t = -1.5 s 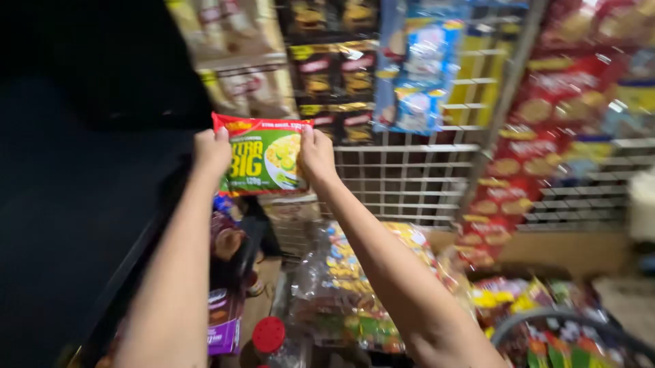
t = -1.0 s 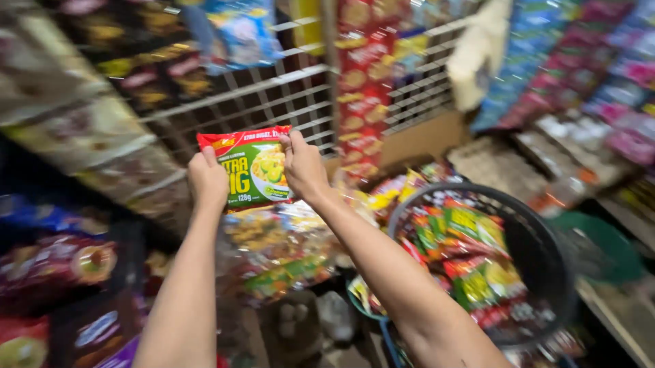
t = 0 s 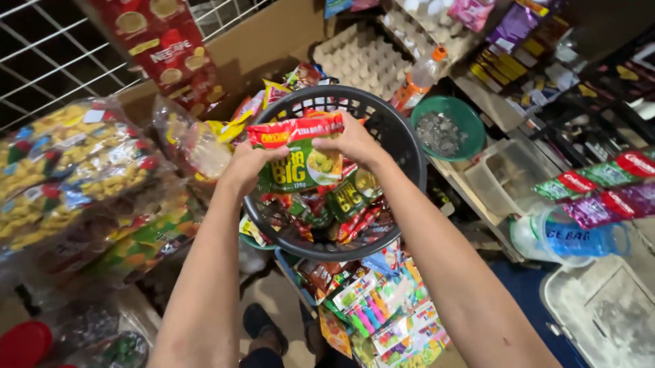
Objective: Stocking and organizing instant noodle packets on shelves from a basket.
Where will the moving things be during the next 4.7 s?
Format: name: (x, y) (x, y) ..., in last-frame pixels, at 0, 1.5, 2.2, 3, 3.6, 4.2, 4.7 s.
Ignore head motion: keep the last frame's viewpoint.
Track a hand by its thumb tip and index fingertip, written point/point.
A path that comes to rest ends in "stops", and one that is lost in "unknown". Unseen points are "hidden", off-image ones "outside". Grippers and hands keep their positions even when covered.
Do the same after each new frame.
green Xtra Big noodle packet: (299, 154) (380, 149) (375, 161) (360, 184) stops
green Xtra Big noodle packet: (322, 158) (322, 158) (362, 121) (358, 133) (355, 142) (349, 156) (345, 152)
left hand: (287, 150)/(285, 138) (404, 121)/(412, 122) (368, 134)/(374, 109) (367, 141)/(376, 142) (344, 154)/(357, 153) (366, 180)/(375, 185) (344, 160)/(353, 146)
right hand: (313, 143)/(321, 121) (413, 150)/(422, 145) (398, 147)/(407, 142) (366, 152)/(379, 120) (355, 175)/(375, 162) (358, 194)/(367, 194) (371, 212)/(374, 211)

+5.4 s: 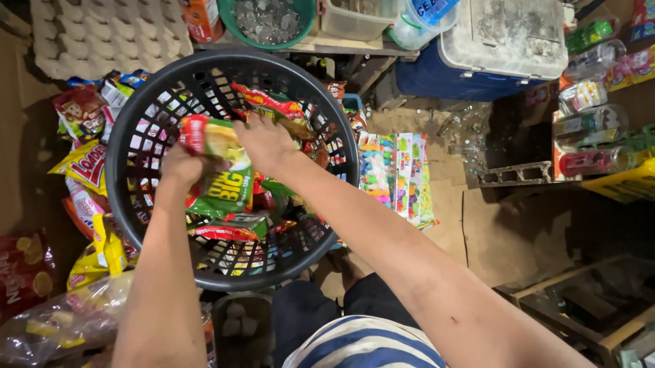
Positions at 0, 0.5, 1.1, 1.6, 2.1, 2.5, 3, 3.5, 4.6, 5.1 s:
green Xtra Big noodle packet: (220, 169) (247, 195) (270, 183) (275, 202) (268, 204) (268, 204) (268, 204) (268, 204) hidden hidden
green Xtra Big noodle packet: hidden (197, 179) (197, 179) (197, 179) (193, 181) (204, 182) (211, 185) (229, 197) (191, 264) (191, 264)
left hand: (228, 168)/(203, 148) (256, 203)/(243, 193) (297, 197)/(277, 168) (296, 210)/(285, 193) (221, 165)/(202, 141) (224, 177)/(176, 153) (209, 172)/(194, 154) (222, 187)/(206, 181) (128, 315)/(68, 318) outside
right hand: (259, 153)/(239, 124) (247, 159)/(242, 159) (286, 160)/(284, 157) (281, 171)/(280, 166) (245, 145)/(234, 133) (235, 172)/(217, 149) (214, 170)/(198, 130) (233, 183)/(230, 166) (117, 263)/(83, 254) outside

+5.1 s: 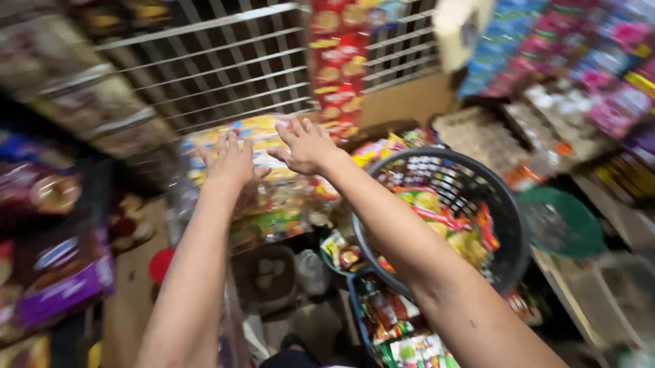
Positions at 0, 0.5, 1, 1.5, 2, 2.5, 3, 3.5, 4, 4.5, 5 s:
left hand: (269, 171)/(247, 140) (113, 204)/(63, 160) outside outside outside outside outside unknown
right hand: (270, 153)/(277, 121) (84, 174)/(95, 129) outside outside outside outside outside outside outside outside outside

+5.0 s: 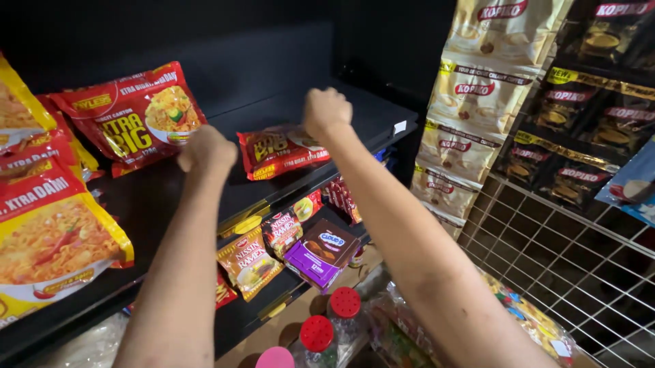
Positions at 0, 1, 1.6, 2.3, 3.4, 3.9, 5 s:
red Xtra Big noodle packet: (283, 153) (283, 153) (283, 153) (283, 153) (313, 168) (370, 194) outside
red Xtra Big noodle packet: (133, 118) (184, 120) (243, 123) (282, 137) (308, 133) (372, 148) outside
left hand: (227, 149)/(216, 145) (151, 129)/(148, 128) (187, 117)/(193, 110) (238, 133)/(231, 143) (290, 115)/(295, 131) (354, 119)/(362, 128) outside
right hand: (314, 111)/(316, 107) (247, 125)/(251, 125) (295, 88)/(301, 113) (327, 111)/(340, 117) (333, 111)/(344, 132) (406, 132)/(399, 145) outside

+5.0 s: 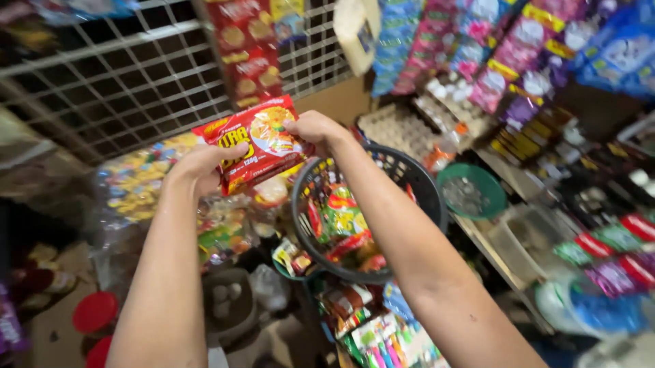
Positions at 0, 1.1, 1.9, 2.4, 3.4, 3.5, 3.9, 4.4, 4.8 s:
red Xtra Big noodle packet: (263, 171) (372, 185) (368, 189) (364, 192) (364, 192) (364, 192) hidden hidden hidden
red Xtra Big noodle packet: (254, 141) (369, 165) (367, 172) (360, 181) (360, 181) (360, 181) (360, 181) (360, 181) hidden
left hand: (245, 144)/(249, 139) (369, 171)/(368, 170) (367, 181)/(346, 181) (354, 180)/(328, 165) (171, 224)/(118, 206) (151, 226)/(96, 202) (56, 216)/outside outside outside
right hand: (281, 123)/(284, 136) (381, 165)/(383, 166) (382, 176)/(391, 173) (373, 184)/(383, 166) (161, 200)/(170, 169) (135, 198)/(145, 166) (31, 181)/(25, 143) outside outside

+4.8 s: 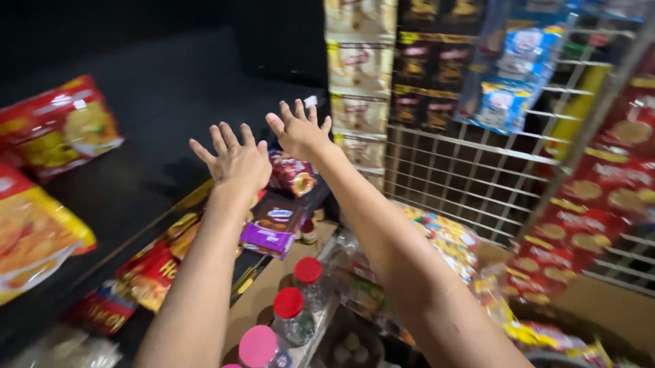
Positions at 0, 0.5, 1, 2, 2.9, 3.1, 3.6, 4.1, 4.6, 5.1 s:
pair of yellow Xtra Big noodle packets: (33, 235) (33, 235) (33, 235) outside outside (3, 223) (122, 169) (170, 147) (168, 140) (168, 140)
left hand: (261, 143)/(241, 125) (141, 153)/(119, 147) (31, 176)/outside outside outside outside (80, 140)/(18, 169) (136, 134)/(92, 150) (119, 141)/(115, 149) outside
right hand: (268, 118)/(281, 101) (161, 127)/(178, 125) (74, 180)/(70, 179) outside (2, 222)/outside (36, 209)/(8, 187) (131, 150)/(124, 141) (132, 111)/(169, 82) (110, 113)/(134, 128) (32, 173)/(42, 160)

